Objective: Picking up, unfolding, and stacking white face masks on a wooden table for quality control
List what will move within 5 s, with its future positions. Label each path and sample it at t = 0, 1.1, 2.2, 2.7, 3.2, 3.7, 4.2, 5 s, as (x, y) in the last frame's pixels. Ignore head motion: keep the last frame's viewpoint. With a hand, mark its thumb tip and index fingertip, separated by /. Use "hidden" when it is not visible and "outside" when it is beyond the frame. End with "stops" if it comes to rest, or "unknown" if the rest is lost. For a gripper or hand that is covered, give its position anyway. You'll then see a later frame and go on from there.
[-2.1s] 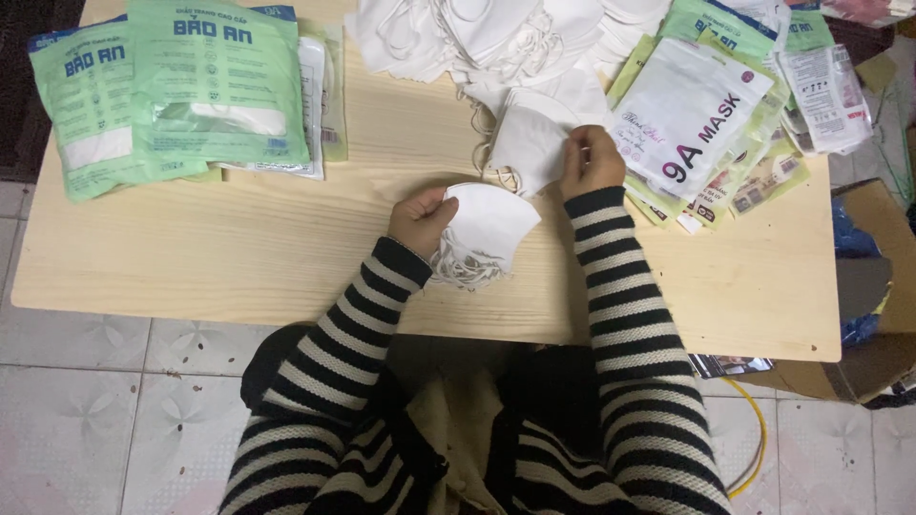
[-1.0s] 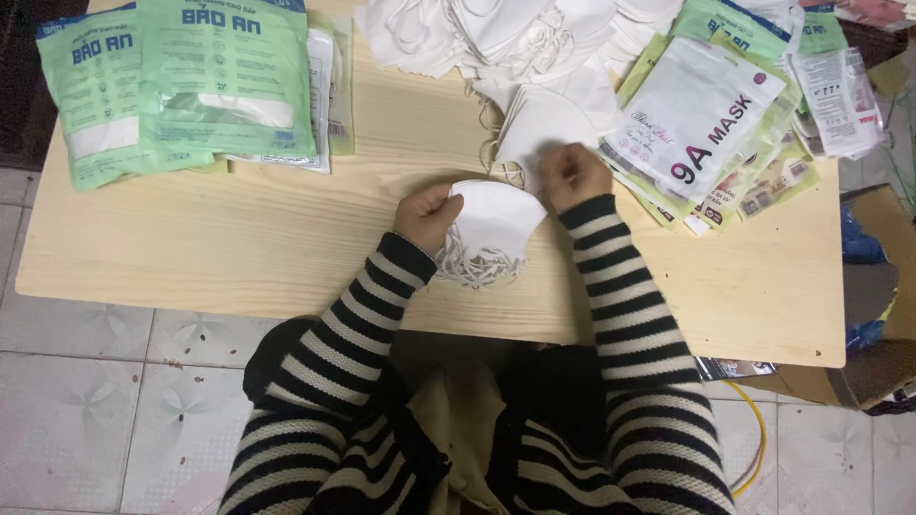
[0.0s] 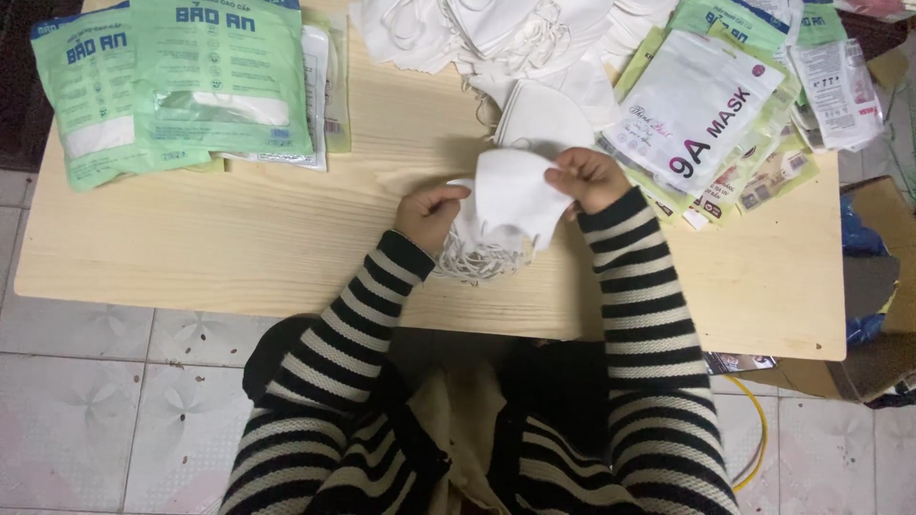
thick stack of white face masks: (477, 246) (488, 228) (484, 219) (482, 210) (467, 221) (472, 236) (474, 229) (485, 213)
white face mask: (544, 114) (540, 128) (542, 132) (567, 128) (529, 172) (500, 191) (507, 180) hidden
left hand: (457, 200)/(467, 186) (461, 202)/(461, 204) (453, 188)/(457, 186) (439, 172)/(450, 169) (439, 181)/(449, 176) (446, 172)/(461, 164) (439, 172)/(451, 164) (452, 179)/(454, 172)
right hand: (547, 174)/(555, 165) (552, 153)/(589, 111) (584, 133)/(592, 126) (620, 123)/(633, 114) (574, 151)/(583, 137) (542, 165)/(547, 155) (555, 153)/(557, 142) (553, 148)/(579, 116)

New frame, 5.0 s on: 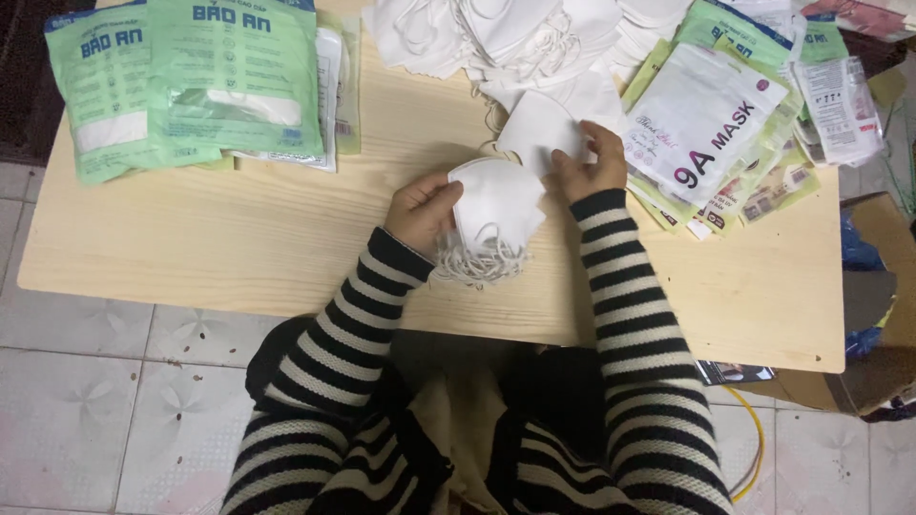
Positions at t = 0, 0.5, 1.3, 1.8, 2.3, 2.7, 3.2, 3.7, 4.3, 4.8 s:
thick stack of white face masks: (491, 217) (494, 228) (491, 234) (462, 219) (485, 233) (506, 248) (503, 237) (565, 164) stops
small stack of white face masks: hidden hidden hidden hidden hidden hidden (417, 159) (459, 199) (482, 223) (463, 209)
loose heap of white face masks: (510, 40) (510, 40) (510, 40) outside (489, 41) (492, 63) stops
white face mask: (541, 132) (564, 126) hidden hidden hidden hidden hidden hidden hidden hidden
white face mask: hidden hidden hidden hidden hidden hidden hidden hidden (543, 167) (554, 185)
left hand: (458, 182)/(461, 176) (458, 199)/(464, 196) (466, 209)/(463, 204) (465, 205)/(459, 220) (472, 211)/(470, 205) (469, 202)/(469, 192) (369, 142)/(369, 132) (415, 164)/(421, 153) (451, 189)/(463, 176) (443, 181)/(449, 166)
right hand: (558, 155)/(584, 125) (601, 126)/(606, 123) (509, 162)/(539, 96) (542, 86)/(495, 26) (508, 140)/(487, 91) (556, 163)/(553, 130) (482, 247)/(497, 171) (546, 173)/(590, 118) (562, 170)/(572, 157) (592, 157)/(602, 151)

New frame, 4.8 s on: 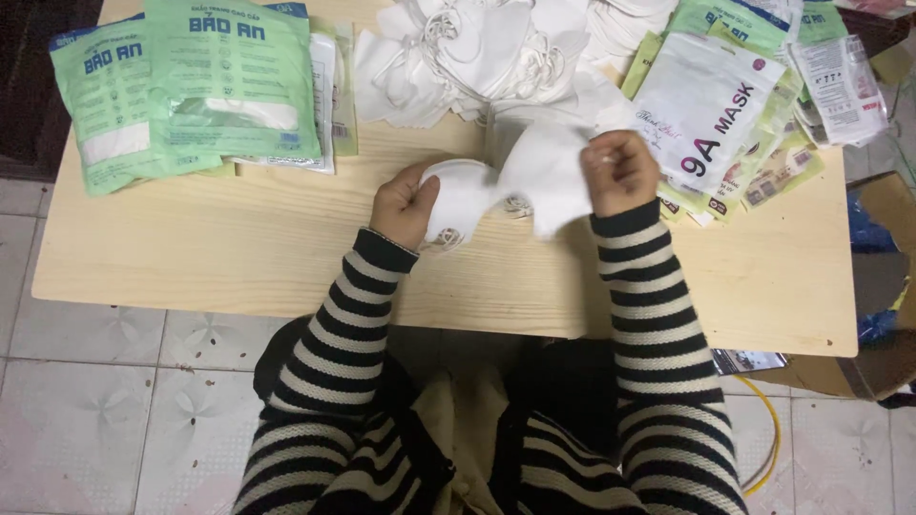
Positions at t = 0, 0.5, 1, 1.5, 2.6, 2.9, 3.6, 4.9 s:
small stack of white face masks: (458, 203) (478, 220) (481, 224) stops
white face mask: (547, 175) (493, 216) hidden hidden hidden hidden hidden hidden
white face mask: hidden hidden (533, 162) (535, 160) (499, 220) (490, 224) hidden hidden
white face mask: hidden hidden hidden hidden hidden hidden (531, 167) (491, 224)
left hand: (436, 175)/(442, 160) (461, 184)/(469, 178) (460, 193)/(469, 182) (459, 192)/(468, 180) (458, 189)/(466, 182) (467, 195)/(474, 185) (462, 193)/(470, 184) (461, 192)/(466, 180)
right hand: (584, 145)/(593, 138) (509, 186)/(519, 179) (546, 169)/(558, 148) (549, 169)/(567, 148) (512, 193)/(520, 190) (496, 200)/(504, 195) (553, 167)/(562, 153) (501, 197)/(505, 190)

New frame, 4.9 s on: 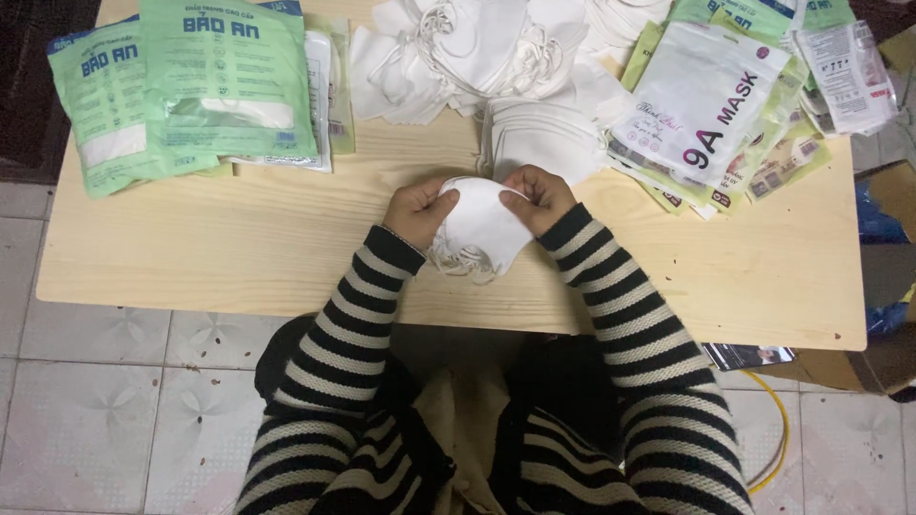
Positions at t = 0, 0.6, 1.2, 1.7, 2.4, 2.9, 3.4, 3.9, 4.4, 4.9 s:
white face mask: hidden (526, 162) (528, 162) (526, 160) (539, 186) (492, 226) hidden hidden hidden hidden
white face mask: hidden hidden hidden hidden hidden hidden (521, 168) (524, 169) (537, 160) (495, 221)
right hand: (499, 195)/(504, 188) (549, 166)/(563, 138) (559, 158)/(559, 159) (549, 161)/(555, 144) (571, 147)/(578, 148) (497, 192)/(505, 184) (538, 170)/(555, 152) (551, 161)/(552, 161) (584, 138)/(584, 138) (506, 185)/(510, 178)

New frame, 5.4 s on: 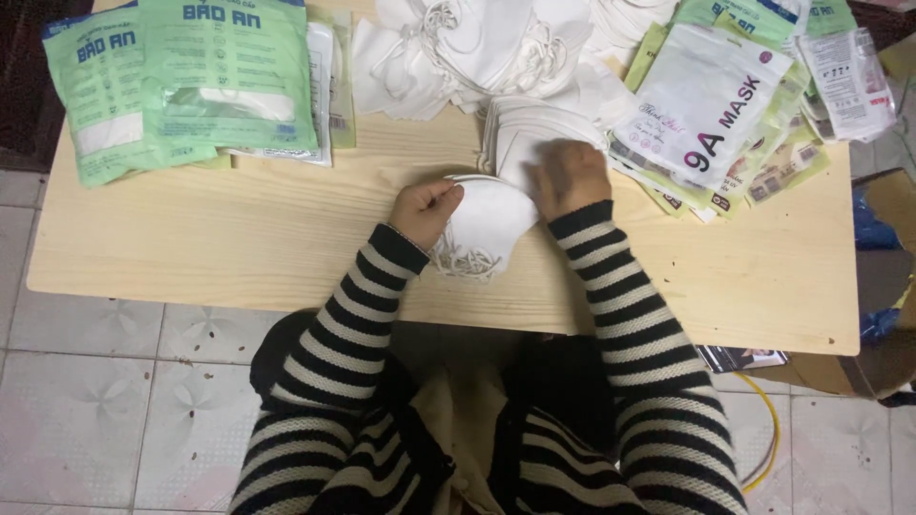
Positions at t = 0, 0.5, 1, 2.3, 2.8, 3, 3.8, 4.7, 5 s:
white face mask: hidden (534, 164) (508, 219) hidden hidden hidden hidden hidden hidden
white face mask: hidden hidden hidden (545, 159) (494, 205) hidden hidden hidden hidden
white face mask: hidden hidden hidden hidden hidden hidden (545, 156) (493, 200) hidden
right hand: (533, 165)/(556, 150) (556, 156)/(563, 153) (512, 201)/(526, 194) (560, 153)/(584, 142) (508, 198)/(522, 190) (517, 173)/(531, 172) (594, 134)/(599, 134) (547, 158)/(563, 142) (555, 162)/(567, 147)

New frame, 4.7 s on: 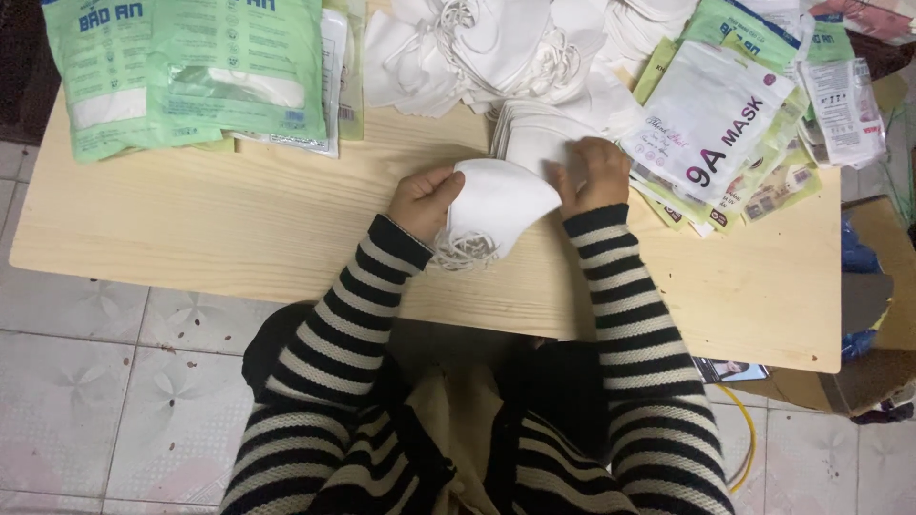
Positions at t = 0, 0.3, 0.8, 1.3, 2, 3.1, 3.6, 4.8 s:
small stack of white face masks: (491, 210) (492, 217) (485, 217) (472, 220) (489, 214) (467, 218) (486, 213) (480, 216)
white face mask: hidden (539, 156) (560, 167) (509, 202) hidden hidden hidden hidden
white face mask: hidden hidden hidden hidden (549, 151) (522, 194) (498, 205) hidden
right hand: (556, 162)/(573, 148) (563, 167)/(576, 153) (596, 147)/(608, 142) (531, 180)/(538, 182) (569, 149)/(596, 119) (554, 176)/(563, 178) (527, 187)/(536, 191) (621, 146)/(624, 145)

